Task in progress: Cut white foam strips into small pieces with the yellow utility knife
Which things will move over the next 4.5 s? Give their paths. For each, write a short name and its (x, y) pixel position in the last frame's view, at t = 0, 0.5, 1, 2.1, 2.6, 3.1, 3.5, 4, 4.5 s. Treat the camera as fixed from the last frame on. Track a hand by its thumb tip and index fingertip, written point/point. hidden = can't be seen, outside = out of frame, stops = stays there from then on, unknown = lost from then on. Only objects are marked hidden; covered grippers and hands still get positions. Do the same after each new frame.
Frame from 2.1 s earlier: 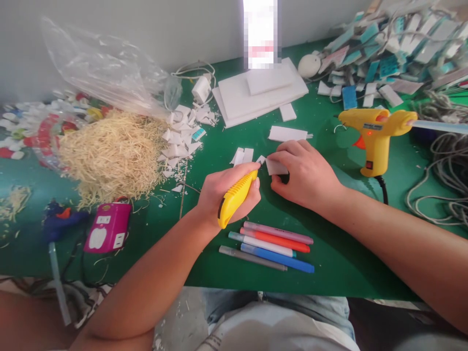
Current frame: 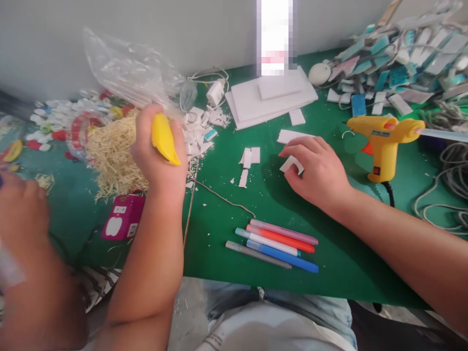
yellow utility knife: (165, 139) (210, 162) (224, 176) (226, 178) (226, 178) (230, 183) (234, 183) (237, 187) (237, 188)
small white foam rectangle: (291, 166) (279, 164) (277, 171) (272, 173) stops
left hand: (178, 128)/(166, 106) (229, 146)/(223, 127) (241, 168)/(240, 137) (247, 167)/(243, 147) (247, 167)/(246, 150) (252, 171)/(257, 163) (254, 173)/(259, 164) (255, 178)/(265, 170) (257, 176)/(266, 171)
right hand: (293, 164)/(278, 160) (282, 166)/(278, 157) (276, 174)/(275, 158) (275, 183)/(265, 160) (272, 182)/(271, 166) (273, 179)/(270, 172) stops

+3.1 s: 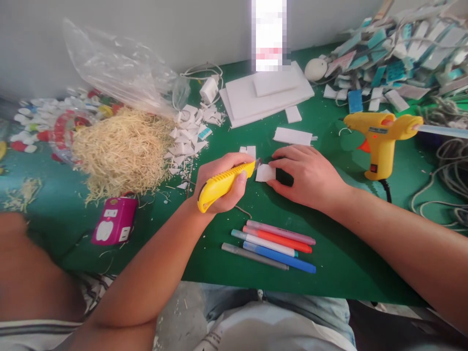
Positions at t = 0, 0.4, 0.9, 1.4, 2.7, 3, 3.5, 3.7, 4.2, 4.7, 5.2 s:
yellow utility knife: (224, 184) (229, 184) (232, 188) (233, 189) (221, 200) (220, 198) (218, 198) (227, 196) (237, 197) (236, 198) (229, 204)
left hand: (247, 171)/(252, 163) (249, 173)/(255, 163) (251, 178)/(261, 170) (252, 176)/(262, 171) (240, 183)/(252, 174) (240, 179)/(255, 169) (240, 178)/(253, 170) (249, 182)/(260, 174) (257, 186)/(270, 179) (254, 186)/(269, 181) (250, 190)/(267, 189)
right hand: (269, 178)/(267, 171) (269, 178)/(268, 172) (269, 177)/(269, 173) (269, 177)/(268, 172) (268, 180)/(269, 167) (278, 180)/(257, 163) (265, 183)/(261, 166) (269, 179)/(262, 168) stops

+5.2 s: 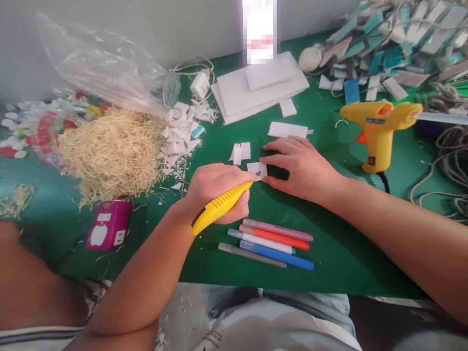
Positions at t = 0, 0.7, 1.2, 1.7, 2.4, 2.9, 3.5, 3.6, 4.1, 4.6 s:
yellow utility knife: (222, 204) (204, 210) (209, 204) (228, 190) (234, 187) (231, 190) (216, 201) (219, 196) (234, 187) (235, 188)
small white foam rectangle: (257, 171) (266, 170) stops
left hand: (244, 189)/(261, 187) (228, 189)/(243, 178) (232, 181)/(244, 171) (254, 175)/(261, 166) (258, 178)/(259, 166) (252, 174)/(260, 169) (242, 179)/(250, 176) (245, 177)/(252, 171) (258, 178)/(259, 165) (255, 174)/(262, 167)
right hand: (265, 174)/(258, 167) (277, 172)/(256, 158) (271, 174)/(256, 151) (269, 173)/(264, 163) (267, 172)/(267, 166) stops

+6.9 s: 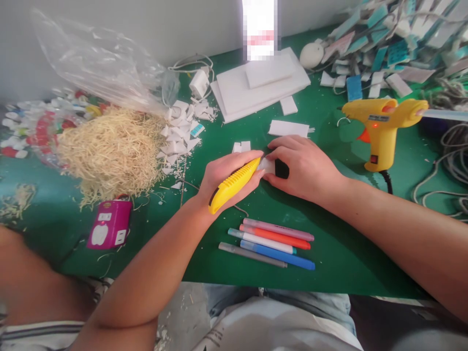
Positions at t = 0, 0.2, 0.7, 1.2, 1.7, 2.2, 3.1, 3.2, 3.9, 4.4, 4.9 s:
yellow utility knife: (235, 182) (236, 183) (237, 186) (234, 188) (231, 191) (222, 189) (224, 189) (225, 186) (220, 187) stops
left hand: (260, 169)/(263, 158) (259, 170)/(263, 159) (258, 170)/(265, 162) (256, 170)/(263, 164) (254, 173)/(262, 168) (250, 172)/(257, 166) stops

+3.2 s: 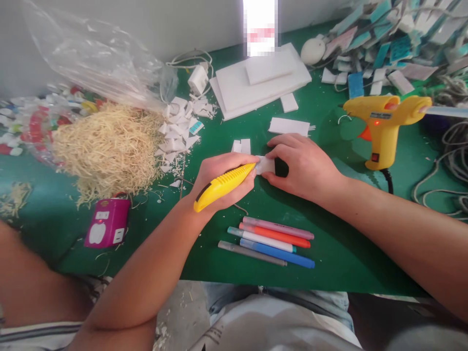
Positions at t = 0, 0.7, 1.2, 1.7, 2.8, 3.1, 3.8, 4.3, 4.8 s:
yellow utility knife: (224, 184) (220, 185) (221, 186) (220, 183) (219, 182) (204, 174) (214, 170) (218, 171) (192, 174)
left hand: (253, 170)/(260, 164) (251, 169)/(257, 164) (251, 170)/(257, 165) (250, 169)/(257, 165) (251, 170)/(258, 167) (237, 152)/(235, 133) (251, 156)/(251, 144) (257, 158)/(254, 148) (234, 151)/(236, 145)
right hand: (266, 172)/(265, 164) (266, 172)/(264, 165) (266, 172)/(265, 165) (267, 172)/(265, 165) (266, 172)/(266, 165) (267, 170)/(263, 159) (263, 172)/(253, 135) (263, 174)/(250, 137) (271, 163)/(262, 143)

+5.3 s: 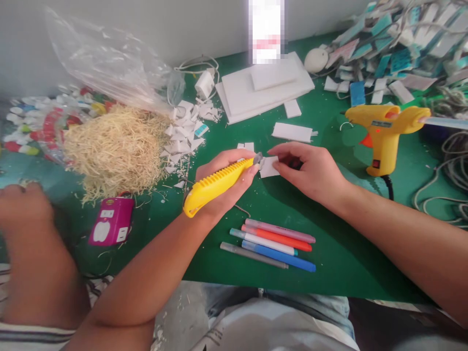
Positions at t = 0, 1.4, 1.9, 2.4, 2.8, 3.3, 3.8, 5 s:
yellow utility knife: hidden (233, 181) (240, 183) (243, 183) (245, 183) (243, 179) (242, 183) (227, 185)
right hand: (275, 164)/(267, 155) (280, 161)/(273, 160) (277, 165)/(272, 161) (273, 171)/(270, 163) (275, 172)/(271, 163) (273, 173)/(269, 166) stops

